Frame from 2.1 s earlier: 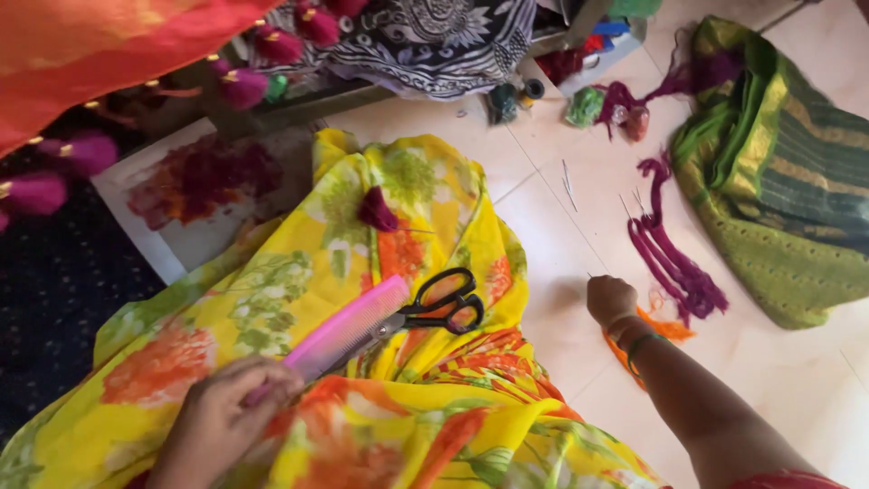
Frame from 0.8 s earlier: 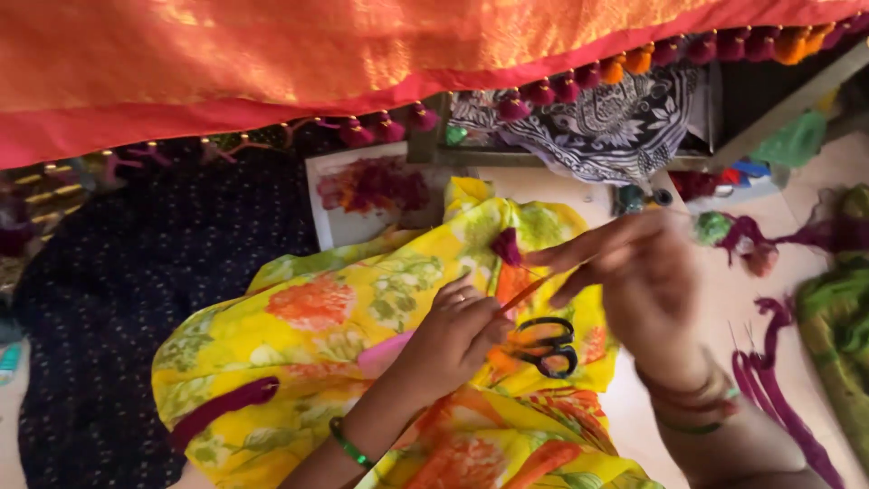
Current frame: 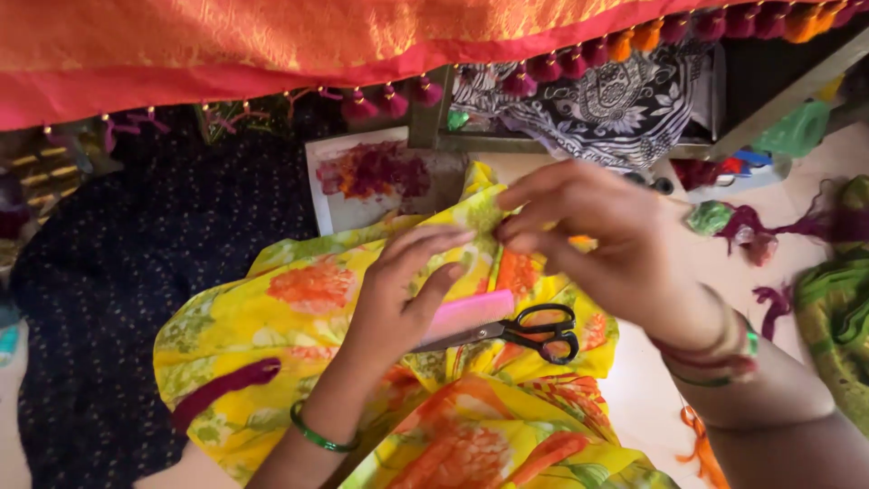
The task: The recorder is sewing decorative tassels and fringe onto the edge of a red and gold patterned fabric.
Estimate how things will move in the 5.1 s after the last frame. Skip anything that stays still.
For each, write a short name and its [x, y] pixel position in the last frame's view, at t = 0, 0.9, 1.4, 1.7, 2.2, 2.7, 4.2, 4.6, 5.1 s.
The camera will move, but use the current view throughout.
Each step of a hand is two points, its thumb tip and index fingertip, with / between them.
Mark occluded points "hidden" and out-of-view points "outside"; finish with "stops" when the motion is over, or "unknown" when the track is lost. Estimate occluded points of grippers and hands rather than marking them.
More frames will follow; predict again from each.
pink comb: [459, 316] [468, 238] [485, 284] [658, 217] [561, 247] [586, 220] [618, 215] [502, 343] [488, 326]
orange thread bundle with needle: [505, 236] [302, 234] [501, 227] [580, 224] [572, 250] [546, 245] [527, 257] [397, 201] [514, 239]
left hand: [459, 271]/[463, 242] [262, 202]/[267, 188] [512, 246]/[514, 235] [502, 211]/[510, 200] [500, 253]/[505, 253] [479, 253]/[478, 258] [449, 272]/[448, 279] [365, 179]/[360, 184] [525, 253]/[512, 216]
right hand: [535, 233]/[526, 213] [507, 248]/[508, 238] [544, 295]/[536, 280] [656, 256]/[635, 250] [605, 276]/[611, 265] [610, 267]/[617, 255] [620, 258]/[618, 253] [574, 328]/[554, 308] [535, 228]/[529, 216]

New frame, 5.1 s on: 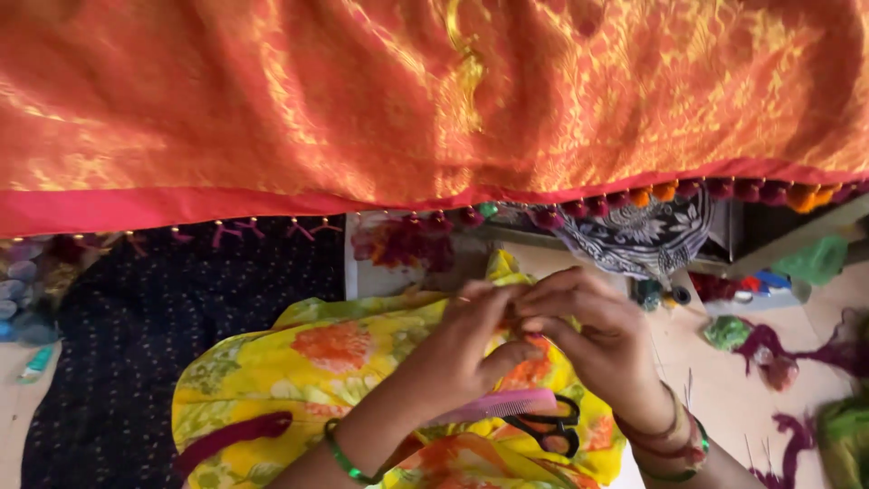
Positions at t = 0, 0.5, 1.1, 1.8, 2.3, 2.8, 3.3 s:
orange thread bundle with needle: [519, 326] [628, 283] [558, 294] [567, 288] [563, 287] [561, 298] [559, 310]
left hand: [528, 340]/[519, 304] [499, 288]/[490, 271] [531, 254]/[528, 240] [541, 299]/[540, 298] [543, 301]/[540, 299] [539, 304]/[538, 298] [572, 274]/[588, 267]
right hand: [539, 318]/[534, 307] outside/[830, 251] [618, 256]/[618, 248] [588, 281]/[575, 267] [590, 282]/[578, 269] [560, 306]/[545, 289] [620, 286]/[621, 280]

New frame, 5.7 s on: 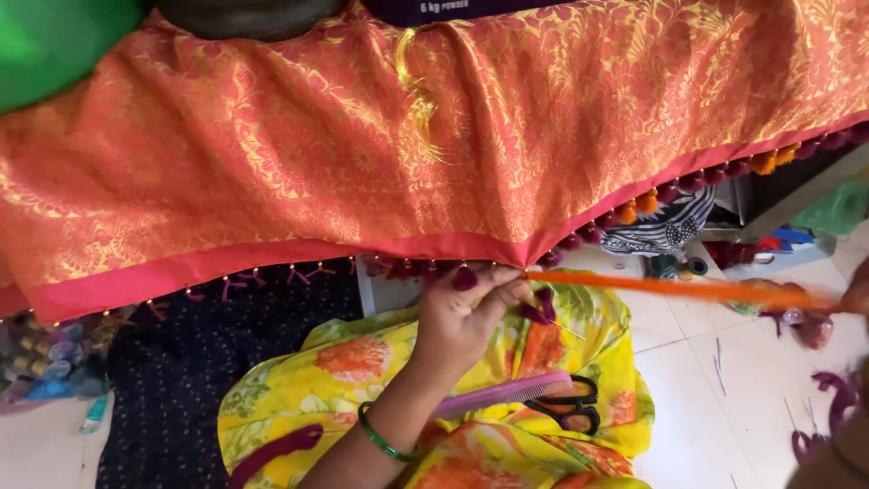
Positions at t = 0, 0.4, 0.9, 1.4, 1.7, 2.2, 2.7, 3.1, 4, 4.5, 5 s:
pink comb: [500, 394] [500, 394] [500, 394] [500, 394] [500, 394] [500, 394] [476, 429] [616, 268] [571, 297] [493, 429] [493, 429]
orange thread bundle with needle: [672, 288] [491, 329] [499, 283] [511, 289] [483, 281] [517, 285] [481, 274] [495, 299] [492, 270] [502, 304] [513, 299]
left hand: [516, 287]/[521, 274] [497, 273]/[512, 273] [496, 282]/[508, 283] [505, 252]/[513, 254] [498, 277]/[486, 270] [501, 238]/[514, 235] [501, 232]/[516, 236] [504, 234]/[521, 241] [496, 232]/[511, 242] [504, 281]/[522, 292] [514, 258]/[525, 251]
right hand: [828, 306]/[800, 296] [541, 391]/[517, 400] [512, 246]/[508, 261] [521, 259]/[503, 253] [511, 231]/[499, 245] [519, 278]/[526, 262] [491, 437]/[485, 417] [589, 285]/[549, 261] [573, 313]/[545, 302] [522, 262]/[510, 257] [523, 268]/[506, 288]

